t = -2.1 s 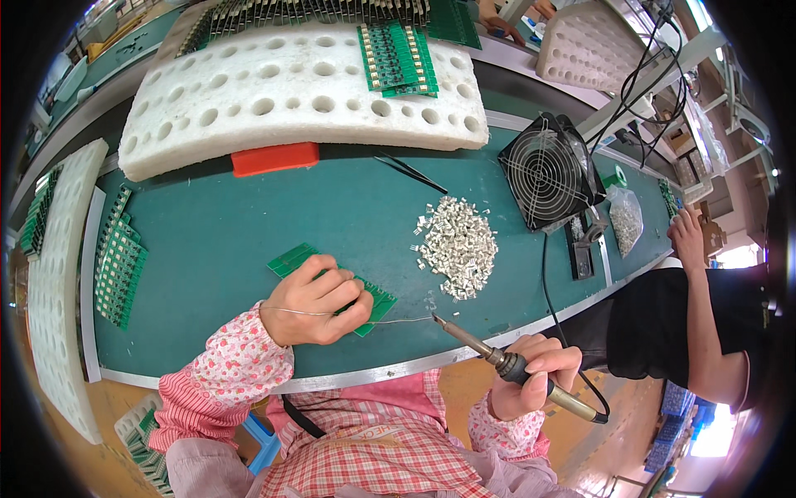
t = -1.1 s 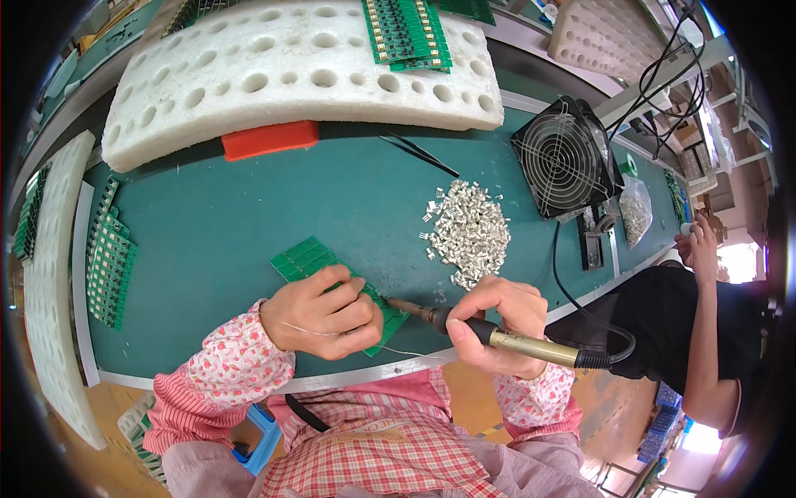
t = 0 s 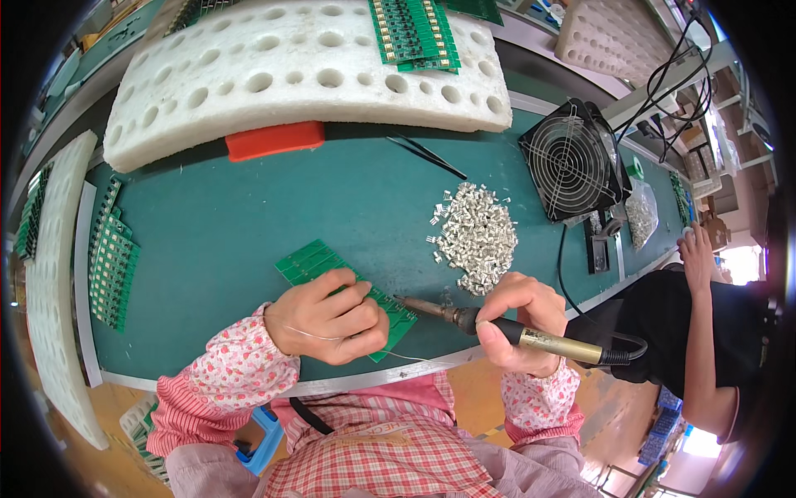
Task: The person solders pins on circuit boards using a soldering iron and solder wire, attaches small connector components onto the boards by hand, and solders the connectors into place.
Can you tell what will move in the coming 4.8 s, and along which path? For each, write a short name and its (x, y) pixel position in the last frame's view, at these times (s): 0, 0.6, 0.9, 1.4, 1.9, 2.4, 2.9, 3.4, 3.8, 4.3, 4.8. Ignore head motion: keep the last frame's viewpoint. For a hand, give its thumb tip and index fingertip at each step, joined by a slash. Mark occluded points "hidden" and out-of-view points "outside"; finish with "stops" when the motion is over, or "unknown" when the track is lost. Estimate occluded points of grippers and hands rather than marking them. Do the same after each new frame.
green circuit board panel: (348, 294) (361, 307) (346, 276) (356, 287) (373, 270) (362, 268) (359, 250) (355, 245) (360, 249) (364, 253) (337, 250)
soldering iron: (507, 331) (613, 330) (625, 293) (622, 236) stops
thin silver solder wire: (343, 337) (294, 323) (262, 252) (276, 254) (296, 248) (285, 255) (281, 251) (285, 252) (290, 256) (291, 260) (266, 265)
small white connector: hidden hidden hidden hidden hidden hidden (431, 220) (400, 239) (397, 240) (396, 243) hidden
left hand: (374, 311)/(369, 319) (354, 311)/(360, 315) (358, 249)/(346, 226) (368, 267)/(368, 238) (383, 240)/(376, 215) (375, 248)/(370, 225) (377, 249)/(375, 229) (373, 242)/(372, 228) (381, 251)/(379, 234) (384, 255)/(377, 240) (348, 255)/(339, 232)
right hand: (473, 323)/(488, 316) (611, 312)/(611, 315) (627, 279)/(624, 281) (623, 237)/(613, 234) (448, 261)/(455, 249) (433, 221)/(435, 210) (437, 225)/(430, 209) (411, 244)/(403, 233) (408, 239)/(399, 239) (402, 242)/(400, 246) (367, 246)/(370, 247)

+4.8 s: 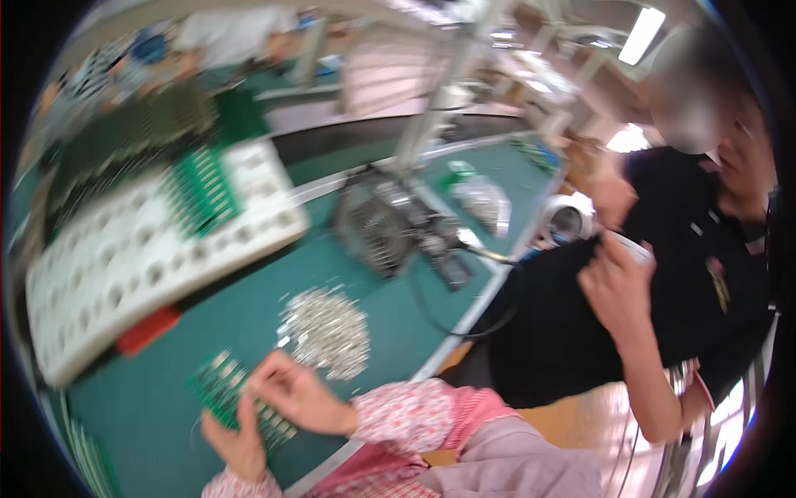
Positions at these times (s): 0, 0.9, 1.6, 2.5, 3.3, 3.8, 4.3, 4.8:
green circuit board panel: (236, 396) (228, 388) (237, 389) (254, 387) (251, 395) (253, 386) stops
thin silver solder wire: (195, 427) hidden hidden hidden (205, 414) stops
left hand: (245, 397)/(231, 381) (248, 388)/(226, 372) (248, 388)/(232, 370) (272, 386)/(258, 373) (266, 393)/(255, 378) (278, 395)/(259, 374) (269, 391)/(251, 368) (270, 391)/(255, 370)
right hand: (256, 384)/(260, 382) (256, 389)/(256, 384) (332, 411)/(329, 394) (302, 358)/(302, 355) (281, 383)/(284, 382) (283, 380)/(288, 374) (308, 339)/(304, 331) (299, 356)/(304, 351)

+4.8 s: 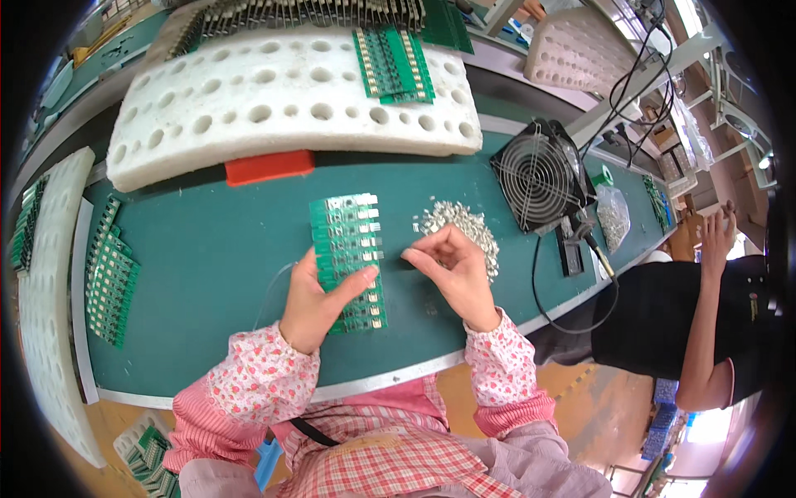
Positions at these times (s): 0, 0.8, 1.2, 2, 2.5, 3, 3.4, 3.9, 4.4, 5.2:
green circuit board panel: (348, 259) (348, 257) (346, 257) (352, 263) (343, 247) (332, 246) (324, 252) (335, 246) stops
small white connector: hidden (401, 265) (390, 268) (386, 278) hidden hidden hidden hidden hidden hidden
left hand: (372, 272)/(363, 246) (371, 270)/(361, 248) (365, 267)/(358, 246) (381, 287)/(370, 257) (367, 269)/(356, 245) (351, 263)/(333, 231) (339, 263)/(327, 231) (355, 265)/(347, 242) (360, 266)/(351, 244) (363, 269)/(352, 246)
right hand: (412, 253)/(418, 250) (405, 268)/(402, 262) (400, 270)/(394, 264) (391, 275)/(393, 271) (430, 233)/(431, 221) (401, 229)/(412, 221) (396, 231)/(401, 228) (380, 274)/(379, 267) (381, 271)/(383, 267) (382, 270)/(387, 268)

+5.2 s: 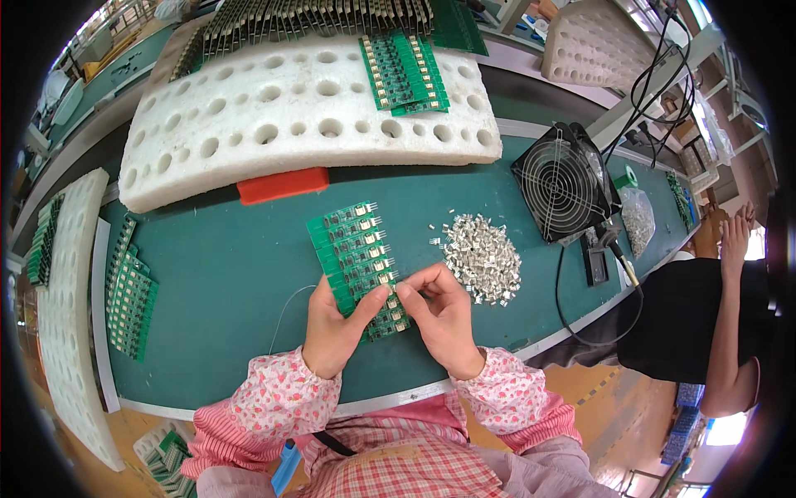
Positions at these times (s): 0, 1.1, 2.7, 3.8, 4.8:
right hand: (400, 291)/(406, 288) (443, 247)/(447, 240) (421, 292)/(411, 272) (408, 291)/(411, 271) (402, 295)/(415, 284)

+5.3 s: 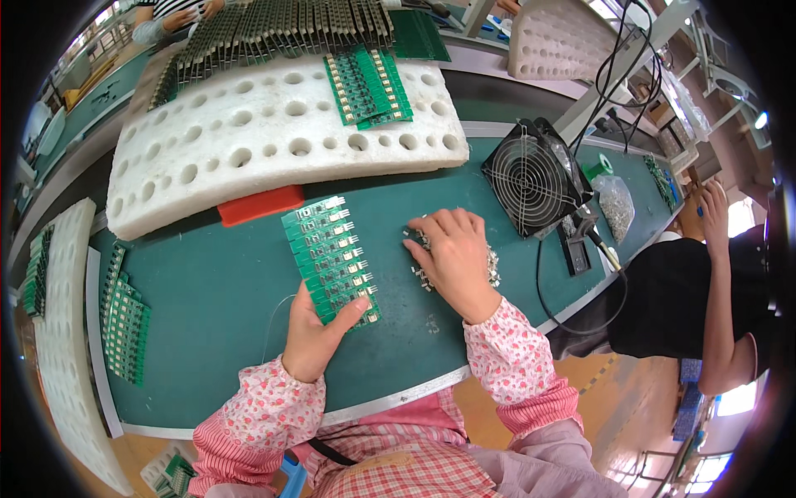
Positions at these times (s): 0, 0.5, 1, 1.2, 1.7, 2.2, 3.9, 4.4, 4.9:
small white connector: hidden hidden hidden hidden hidden hidden hidden (401, 290) (385, 309)
right hand: (421, 240)/(421, 226) (409, 275)/(415, 268) (403, 297)/(401, 291) (389, 306)/(396, 299) (393, 305)/(393, 294) (398, 290)/(394, 289) (415, 250)/(413, 239) (407, 287)/(407, 283) (391, 306)/(388, 308)

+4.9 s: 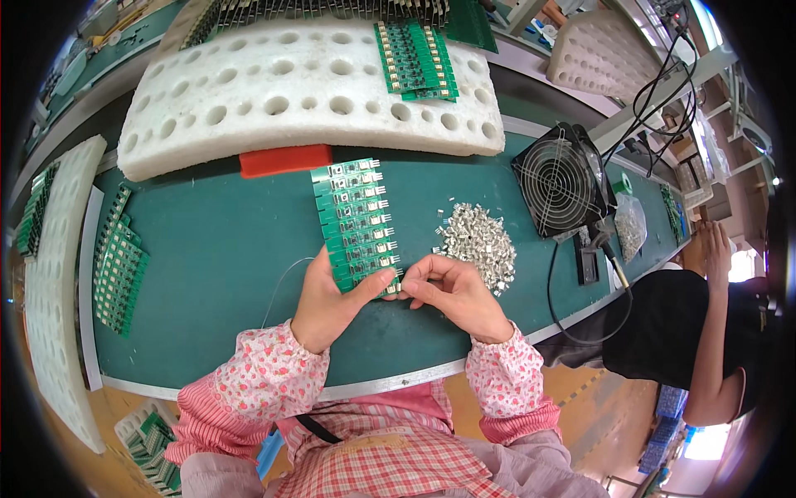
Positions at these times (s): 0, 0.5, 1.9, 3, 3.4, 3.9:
green circuit board panel: (355, 226) (358, 227) (383, 296) (358, 301) (398, 304) (377, 314)
thin silver solder wire: (300, 260) (301, 261) (317, 230) (285, 249) (303, 295) (379, 316)
right hand: (408, 284)/(403, 285) (404, 289)/(401, 290) (446, 320)/(452, 314) (426, 316)/(425, 309) (443, 315)/(444, 306) (456, 326)/(467, 301)

